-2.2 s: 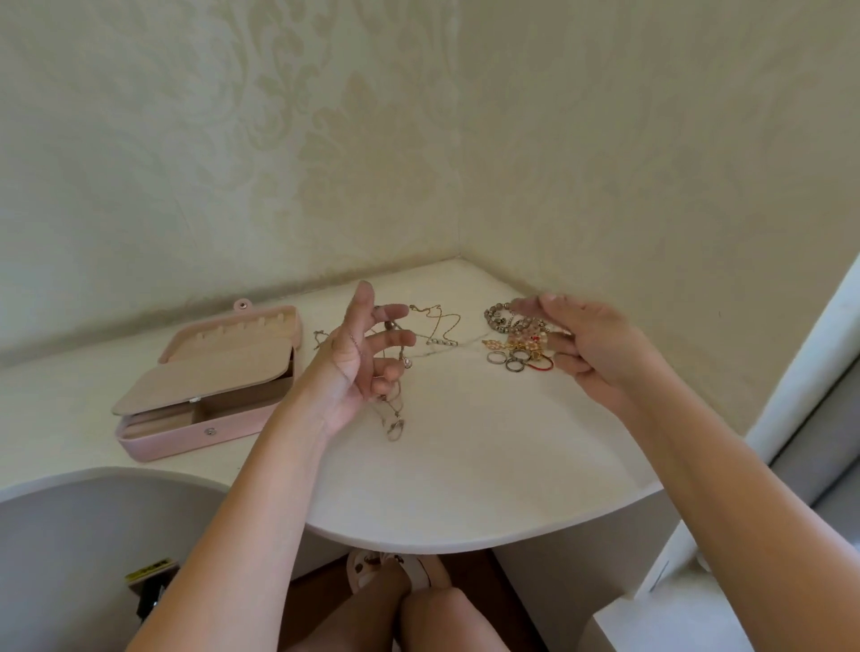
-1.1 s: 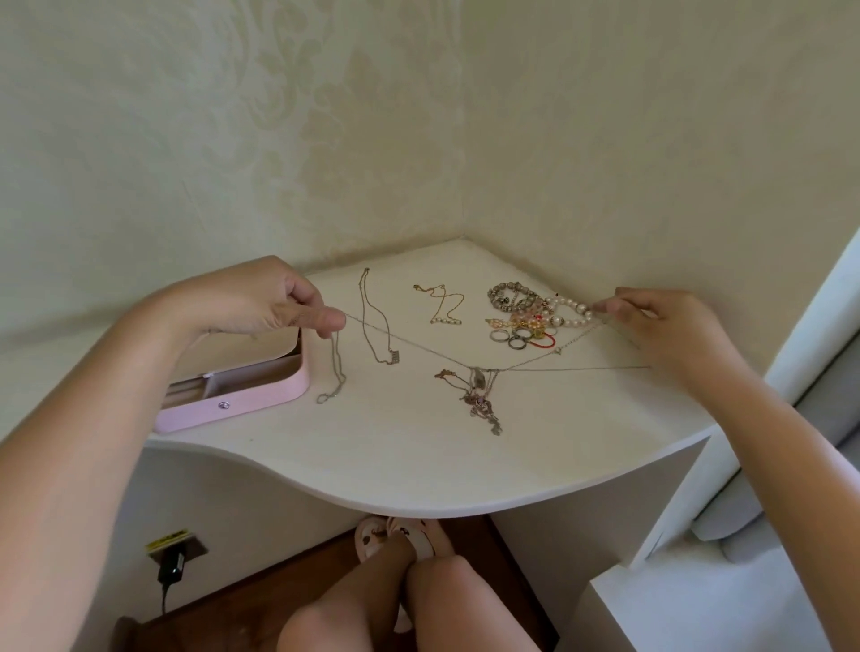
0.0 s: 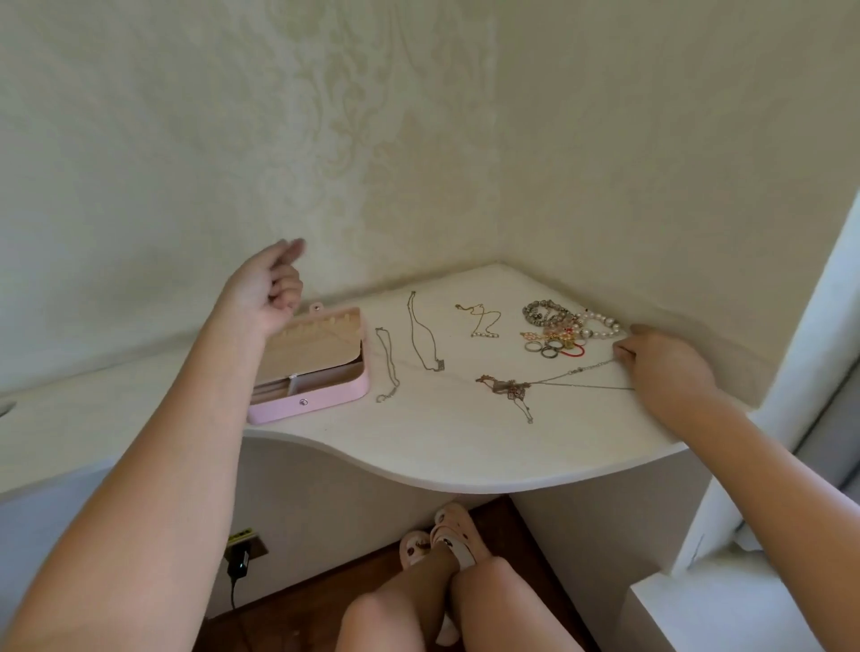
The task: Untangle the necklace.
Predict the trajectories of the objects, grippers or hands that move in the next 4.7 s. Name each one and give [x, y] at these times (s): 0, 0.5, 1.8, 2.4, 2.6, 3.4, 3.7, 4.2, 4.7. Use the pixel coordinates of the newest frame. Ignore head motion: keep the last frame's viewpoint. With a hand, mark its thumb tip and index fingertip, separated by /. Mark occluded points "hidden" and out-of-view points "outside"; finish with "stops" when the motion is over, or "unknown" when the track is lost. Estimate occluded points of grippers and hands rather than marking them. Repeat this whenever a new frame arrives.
thin necklace with dark teardrop pendant: [508, 387] [496, 385] [349, 283] [365, 266] [401, 316] [384, 339] [412, 396] [400, 376] [400, 376]
rose-gold chain necklace: [500, 387] [502, 387] [464, 362] [468, 392] [468, 392] [468, 392] [476, 392] [539, 378] [540, 373]
short silver chain with round charm: [571, 372] [547, 379] [538, 369] [577, 392] [579, 391] [530, 395] [550, 382] [578, 361] [574, 358]
long silver pendant necklace: [521, 398] [523, 398] [525, 366] [606, 391] [611, 390] hidden hidden [616, 356] [605, 361]
left hand: [292, 246]/[306, 248] [485, 389]/[478, 382] [297, 245]/[294, 252] [331, 225]/[327, 228] [390, 271]/[387, 277] [393, 306]/[393, 320] [429, 368]/[420, 377] [533, 424]/[526, 378] [484, 360]/[494, 362]
right hand: [628, 348]/[622, 357] [569, 349]/[559, 348] [605, 351]/[595, 356] [661, 359]/[650, 378] [620, 317]/[624, 343] [547, 386]/[547, 386] [587, 363]/[587, 373] [625, 327]/[625, 330] [609, 334]/[607, 341]

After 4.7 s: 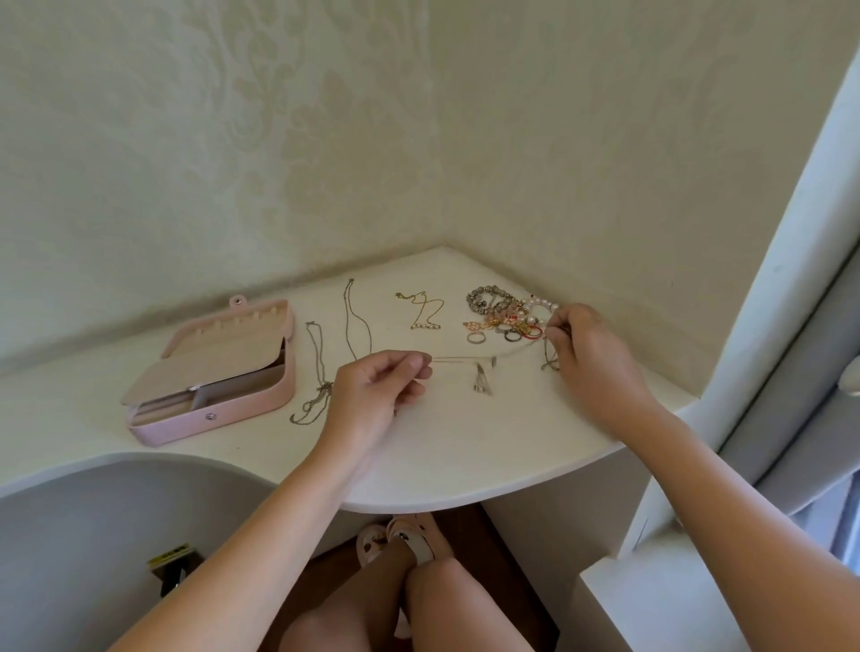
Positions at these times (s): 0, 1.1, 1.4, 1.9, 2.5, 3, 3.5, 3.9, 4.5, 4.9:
rose-gold chain necklace: [477, 374] [410, 392] [408, 379] [397, 380] [408, 413] [401, 412] stops
short silver chain with round charm: [517, 352] [478, 379] [476, 378] [473, 377] [504, 370] [529, 282] [481, 295] [500, 258] [466, 300] [451, 349]
long silver pendant necklace: [548, 355] [534, 364] [537, 366] [544, 371] [544, 371] [544, 371] [544, 371] [544, 371] [514, 380] [502, 394]
left hand: [418, 359]/[430, 361] [380, 332]/[394, 341] [377, 308]/[391, 317] [384, 329]/[392, 338] [436, 380]/[433, 394] [531, 353]/[537, 354] [450, 359]/[460, 358] [458, 346]/[456, 335] [471, 370]/[484, 359] [443, 358]/[461, 360]
right hand: [554, 324]/[551, 332] [510, 358]/[510, 365] [431, 388]/[425, 375] [456, 322]/[450, 322] [497, 324]/[488, 325] [514, 219]/[514, 199] [509, 212]/[510, 195] [473, 181]/[472, 166] [465, 213]/[462, 200] [481, 311]/[483, 304]

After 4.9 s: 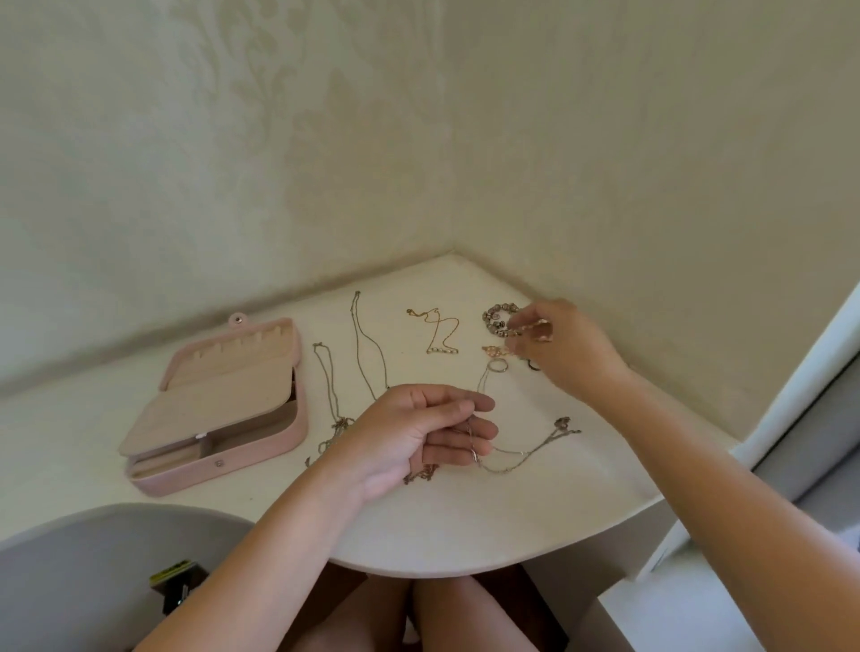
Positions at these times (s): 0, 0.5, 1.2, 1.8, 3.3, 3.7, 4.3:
short silver chain with round charm: [481, 393] [466, 389] [484, 399] [453, 411] [438, 285] [422, 355] [269, 259]
long silver pendant necklace: [537, 444] [477, 403] [510, 411] [479, 432] [542, 421] [540, 421] [555, 414]
left hand: [476, 408]/[495, 410] [453, 371]/[469, 368] [471, 389]/[484, 392] [424, 392]/[444, 387] [403, 213]/[412, 224] [373, 246]/[376, 252] [253, 216]/[255, 224]
right hand: [507, 342]/[509, 335] [469, 396]/[467, 420] [494, 383]/[507, 421] [472, 406]/[477, 443] [470, 349]/[465, 371] [475, 342]/[467, 354] [533, 355]/[526, 378]

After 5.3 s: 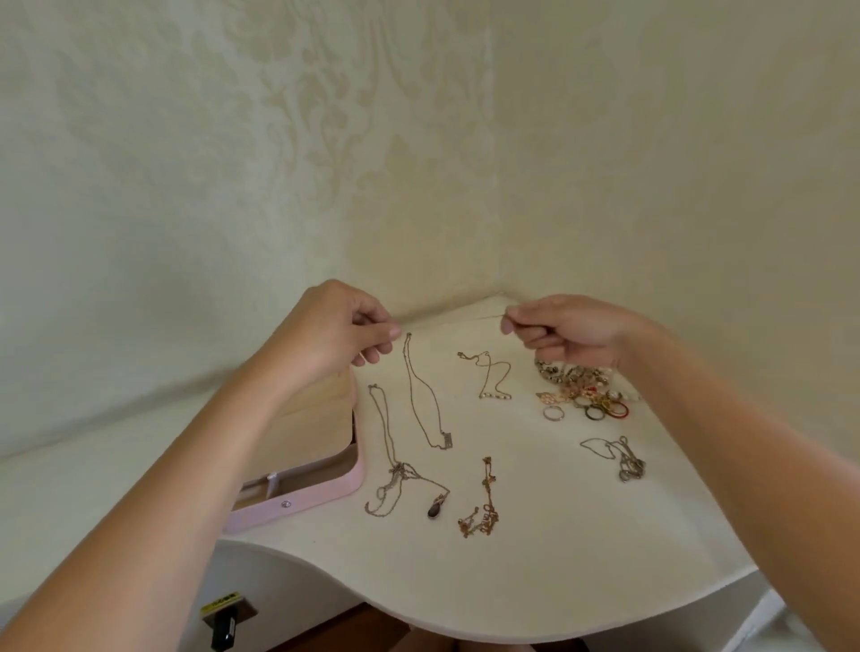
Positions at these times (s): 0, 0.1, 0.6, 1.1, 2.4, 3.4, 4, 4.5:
rose-gold chain necklace: [484, 509] [484, 509] [484, 509] [484, 509] [484, 509] [497, 520] [530, 540] [588, 509]
short silver chain with round charm: [450, 321] [458, 326] [448, 352] [448, 374] stops
long silver pendant necklace: [618, 456] [618, 456] [618, 456] [618, 456] [586, 434] [599, 434] stops
left hand: [397, 327]/[398, 336] [394, 342]/[397, 349] [418, 452]/[433, 413] [535, 403]/[544, 381] [516, 459]/[500, 420] [487, 578]/[494, 506] [468, 615]/[480, 537] [492, 604]/[484, 532]
right hand: [506, 314]/[502, 334] [515, 305]/[512, 323] [449, 323]/[459, 330] [501, 334]/[507, 338] [705, 467]/[699, 444] [561, 546]/[504, 535] [574, 490]/[517, 451] [693, 488]/[677, 444]

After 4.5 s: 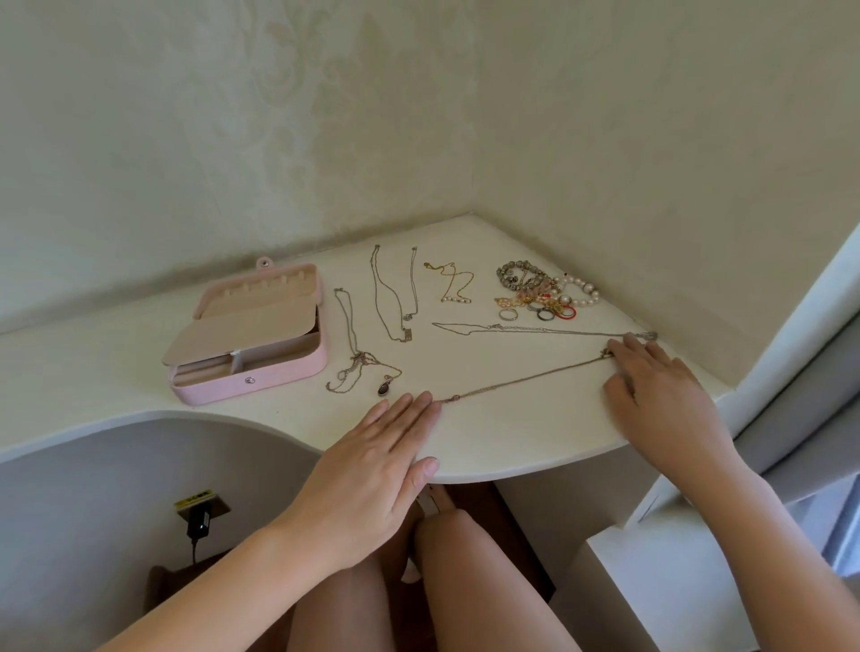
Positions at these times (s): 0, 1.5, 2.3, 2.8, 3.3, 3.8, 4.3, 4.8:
thin necklace with dark teardrop pendant: [365, 368] [366, 361] [379, 424] [447, 415] [456, 365] [428, 366] [410, 365] [377, 342]
left hand: [433, 450]/[433, 404] [365, 392]/[374, 363] [408, 473]/[444, 494] [368, 420]/[388, 416] [307, 336]/[326, 335] [230, 318]/[248, 314] [183, 308]/[192, 312] [133, 293]/[145, 298]
right hand: [618, 369]/[612, 337] [368, 417]/[364, 365] [431, 505]/[417, 506] [524, 423]/[515, 420] [591, 374]/[564, 372] [586, 377]/[560, 373] [598, 365]/[572, 364] [566, 349]/[570, 339]

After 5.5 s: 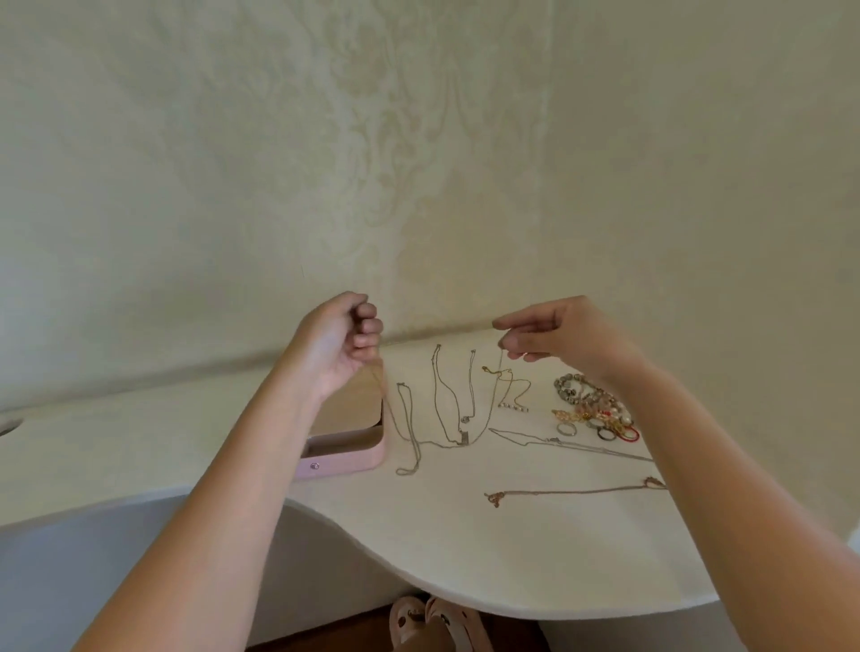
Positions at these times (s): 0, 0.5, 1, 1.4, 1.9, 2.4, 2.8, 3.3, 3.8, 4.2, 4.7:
thin necklace with dark teardrop pendant: [441, 442] [473, 410] [472, 384] [473, 396] [511, 387] [498, 413] stops
left hand: [367, 302]/[364, 314] [508, 351]/[478, 354] [483, 353]/[454, 357] [486, 360]/[459, 362] [505, 378]/[469, 366] [469, 355]/[467, 377] [470, 339]/[485, 340] [489, 346]/[492, 342] [487, 347]/[494, 353] [489, 350]/[494, 358] [492, 351]/[492, 362]
right hand: [504, 346]/[496, 326] [486, 337]/[482, 329] [493, 345]/[486, 334] [488, 362]/[483, 353] [597, 280]/[591, 277] [587, 280]/[581, 270] [493, 349]/[492, 345] [491, 352]/[504, 345] [491, 339]/[511, 331] [494, 343]/[496, 338] [492, 349]/[487, 343]

